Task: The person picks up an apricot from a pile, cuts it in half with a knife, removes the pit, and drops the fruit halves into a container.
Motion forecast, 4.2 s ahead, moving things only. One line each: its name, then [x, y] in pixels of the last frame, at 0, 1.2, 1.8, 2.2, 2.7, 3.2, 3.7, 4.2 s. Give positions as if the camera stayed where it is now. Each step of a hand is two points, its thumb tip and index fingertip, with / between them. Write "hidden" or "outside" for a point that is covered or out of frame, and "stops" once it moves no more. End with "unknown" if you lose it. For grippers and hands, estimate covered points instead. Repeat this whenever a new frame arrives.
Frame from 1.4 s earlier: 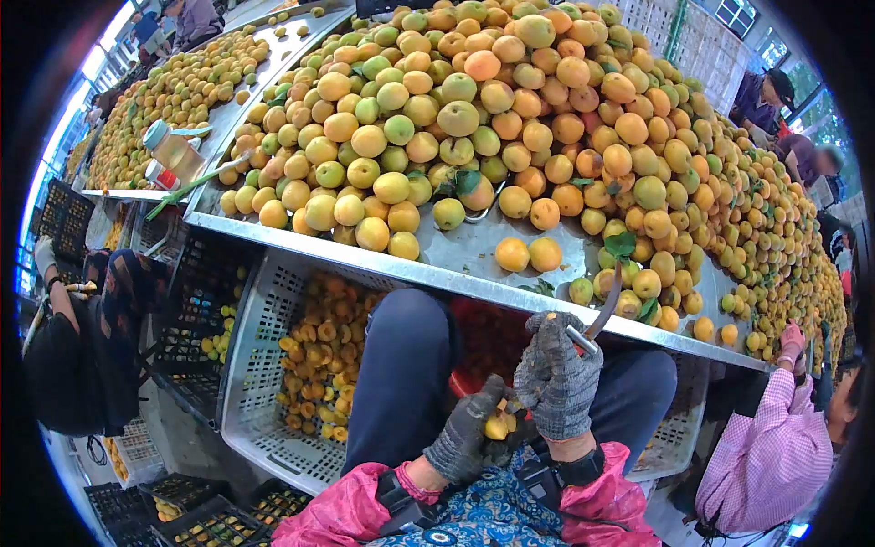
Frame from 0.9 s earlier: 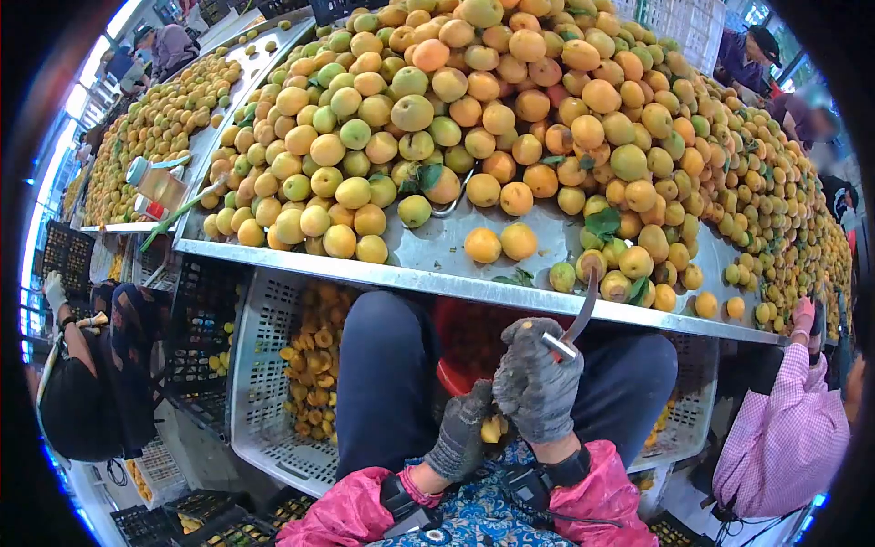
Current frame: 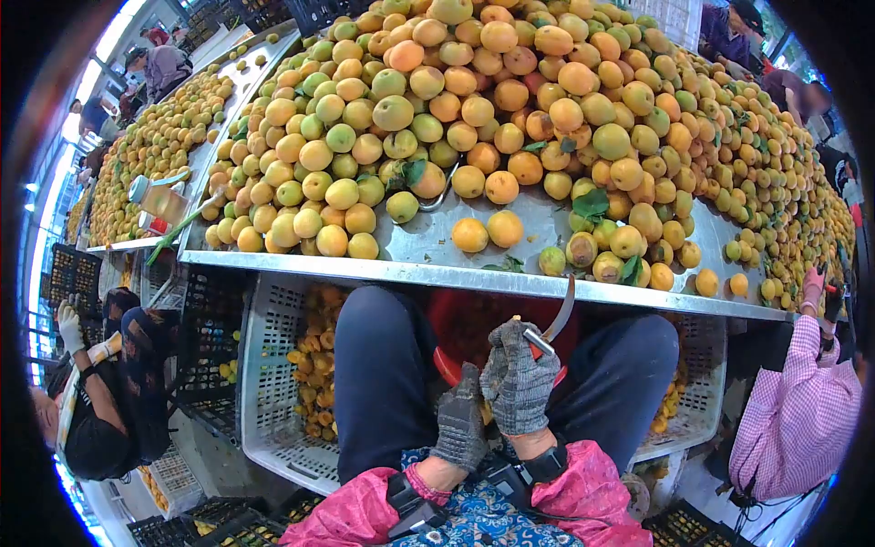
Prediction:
curved pitting knife: [555, 327] [594, 311] [564, 330] [574, 301] [591, 294] [541, 329] [551, 371] [540, 380]
cut apricot half: [485, 410] [488, 360] [423, 356] hidden hidden hidden hidden hidden
yellow-orange apricot: [505, 228] [505, 228] [505, 228] [505, 228] [520, 221] [519, 317] [530, 349] [513, 373]
left hand: [491, 388]/[487, 373] [475, 327]/[497, 336] [372, 326]/[413, 327] [418, 261]/[420, 216] [539, 236]/[520, 204] [515, 317]/[532, 293] [543, 371]/[528, 325] [504, 399]/[517, 347]
right hand: [504, 330]/[497, 333] [550, 313]/[533, 326] [495, 357]/[496, 342] [554, 325]/[551, 322] [580, 317]/[562, 314] [528, 362]/[532, 337] [537, 385]/[532, 360] [540, 405]/[545, 379]

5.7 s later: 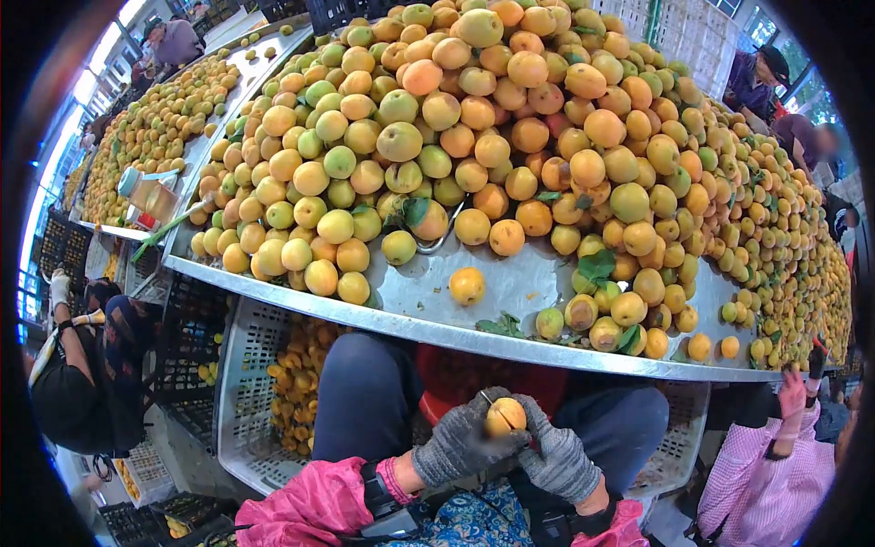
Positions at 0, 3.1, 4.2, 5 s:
curved pitting knife: [503, 416] hidden [575, 420] [531, 404]
yellow-orange apricot: [505, 418] hidden [484, 481] hidden
left hand: [522, 441]/[511, 395] [517, 479]/[512, 466] [480, 472]/[512, 449] [422, 300]/[405, 278]
right hand: [515, 451]/[525, 394] [563, 401]/[555, 378] [515, 433]/[529, 420] [520, 428]/[518, 411]

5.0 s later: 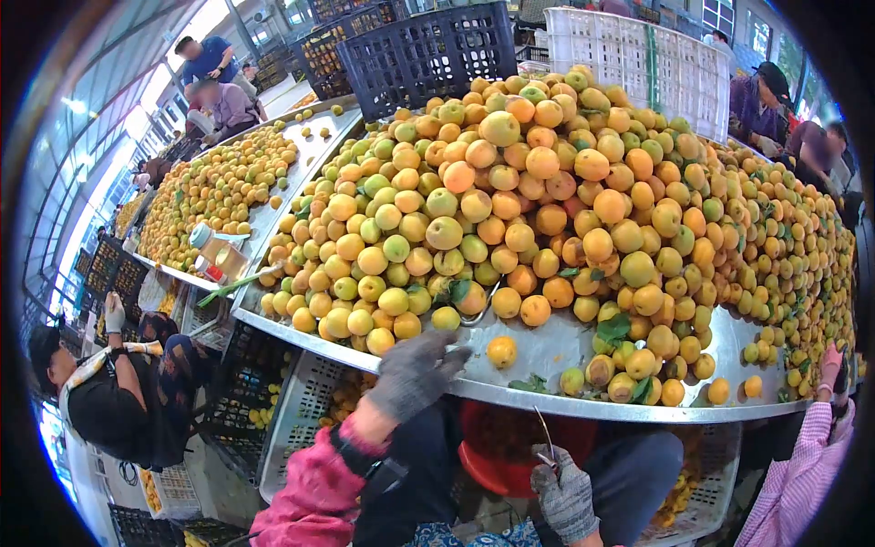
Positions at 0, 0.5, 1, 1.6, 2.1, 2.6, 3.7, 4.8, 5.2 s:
curved pitting knife: [550, 446] [568, 424] [569, 440] [554, 442] [535, 486] [523, 461] [478, 396] [544, 386] [543, 404]
yellow-orange apricot: [502, 351] [524, 365] [539, 435] [544, 459] [517, 485] [523, 466] [458, 486] [508, 489] [504, 435]
left hand: [461, 361]/[449, 344] [533, 380]/[517, 357] [541, 446]/[539, 412] [546, 468]/[542, 437] [512, 490]/[535, 469] [540, 491]/[519, 445] [441, 461]/[473, 465] [515, 466]/[524, 453] [496, 419]/[506, 409]
right hand: [539, 465]/[540, 453] [559, 453]/[551, 446] [557, 471]/[551, 462] [543, 482]/[541, 471] [532, 504]/[539, 483] [525, 492]/[549, 446] [451, 438]/[451, 411] [557, 385]/[525, 404] [520, 429]/[527, 409]

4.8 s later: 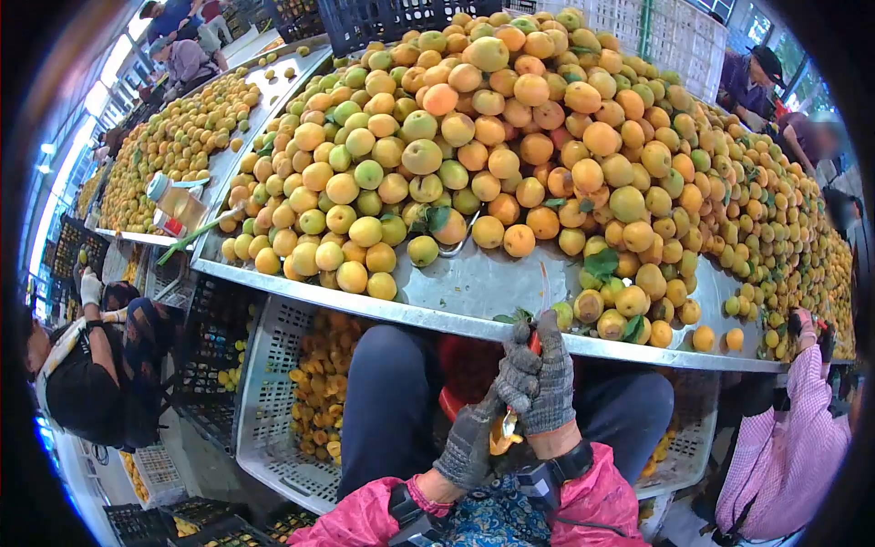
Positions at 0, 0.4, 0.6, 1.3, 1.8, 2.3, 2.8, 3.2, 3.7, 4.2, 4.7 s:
curved pitting knife: [541, 317] [542, 337] [530, 350] [516, 372] [551, 380] [587, 354] [598, 347] [585, 362] [568, 362] [561, 414] [548, 404]
yellow-orange apricot: [503, 435] [496, 373] [500, 368] [495, 388] [278, 365] hidden hidden hidden hidden hidden hidden
orange apricot: [518, 241] [518, 241] [518, 241] [518, 241] [518, 241] [528, 250] [539, 261] [556, 343] [566, 385] [538, 398] [528, 395]
left hand: [509, 409]/[517, 394] [489, 355]/[495, 345] [489, 355]/[507, 333] [493, 372]/[500, 364] [296, 349]/[282, 337] [532, 246]/[519, 221] [548, 271]/[533, 252] [549, 344]/[557, 331] [574, 400]/[569, 365] [553, 431]/[549, 378] [515, 419]/[543, 374]
right hand: [555, 316]/[522, 337] [520, 364]/[523, 343] [499, 393]/[515, 348] [493, 409]/[503, 382] [518, 403]/[531, 390] [570, 380]/[569, 367] [595, 378]/[584, 362] [577, 393]/[561, 388] [563, 419]/[560, 394] [555, 432]/[558, 409] [544, 429]/[549, 393]

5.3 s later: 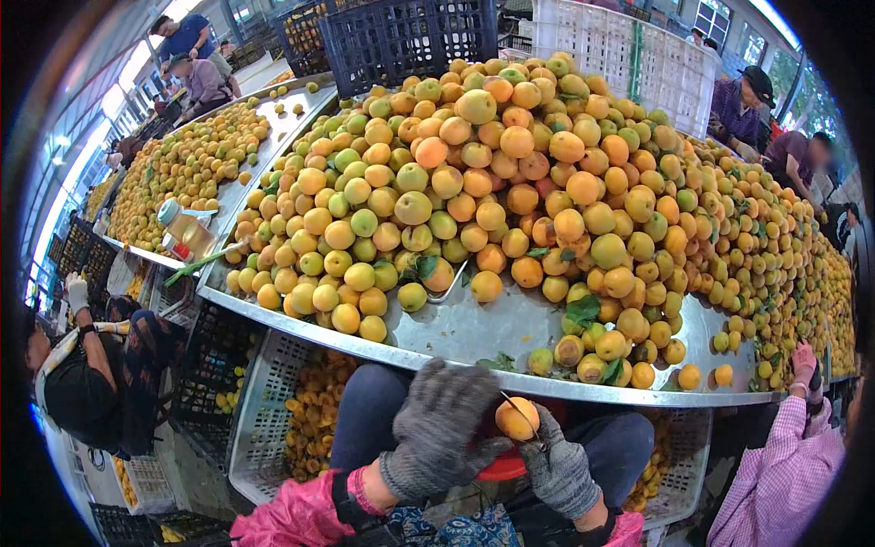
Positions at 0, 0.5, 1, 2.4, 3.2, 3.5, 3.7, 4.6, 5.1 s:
curved pitting knife: [522, 416] [499, 438] [500, 431] [508, 455] [469, 489] [432, 498] [437, 499] [551, 425] [557, 404]
orange apricot: [517, 418] [495, 433] [493, 429] [486, 472] [437, 464] [404, 455] [326, 456] hidden hidden
yellow-orange apricot: [485, 286] [485, 286] [485, 286] [485, 286] [485, 286] [485, 286] [485, 286] [498, 292] [532, 386]
left hand: [502, 443]/[501, 393] [509, 454]/[493, 410] [499, 453]/[502, 412] [487, 483]/[487, 452] [425, 450]/[454, 444] [397, 452]/[416, 441] [311, 444]/[328, 438] [502, 306]/[487, 285] [521, 384]/[534, 372]
right hand: [518, 452]/[535, 409] [501, 463]/[513, 410] [503, 454]/[510, 408] [483, 484]/[480, 478] [438, 489]/[455, 461] [404, 487]/[408, 467] [401, 498]/[407, 481] [545, 454]/[544, 426] [547, 431]/[536, 420]

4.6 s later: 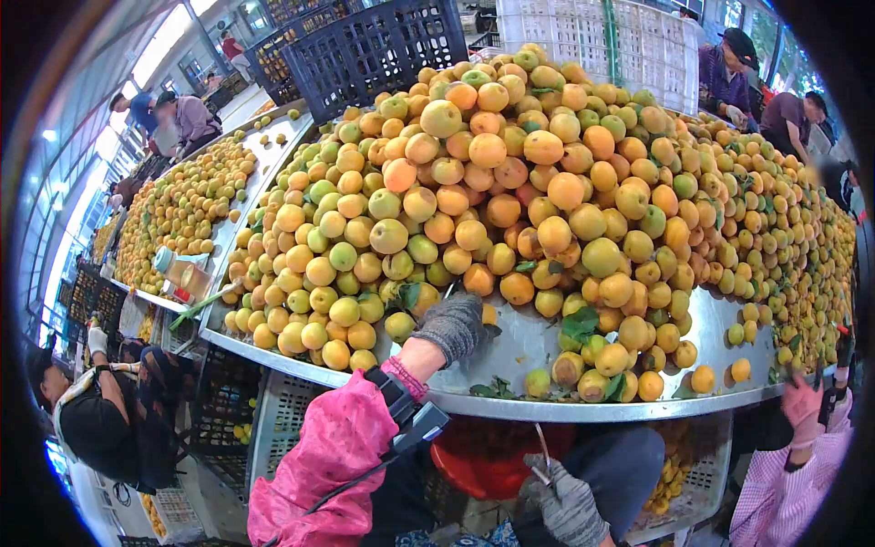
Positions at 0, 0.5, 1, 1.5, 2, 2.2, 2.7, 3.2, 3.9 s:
curved pitting knife: [544, 455] [543, 439] [519, 449] [528, 500] [523, 479] [524, 474] [496, 474] [525, 438] [472, 439]
yellow-orange apricot: [485, 315] [514, 420] [505, 477] [493, 496] [511, 472] [514, 466] [497, 472] [466, 493] [464, 505]
left hand: [491, 329]/[474, 308] [499, 425]/[519, 406] [496, 495]/[508, 456] [491, 526]/[505, 480] [481, 493]/[516, 458] [506, 507]/[488, 448] [504, 493]/[497, 459] [461, 487]/[484, 472] [448, 480]/[467, 480]
right hand: [538, 485]/[537, 457] [530, 471]/[525, 454] [511, 502]/[513, 483] [520, 526]/[518, 507] [514, 499]/[523, 470] [513, 502]/[524, 467] [502, 503]/[515, 452] [514, 463]/[511, 443] [443, 463]/[445, 439]

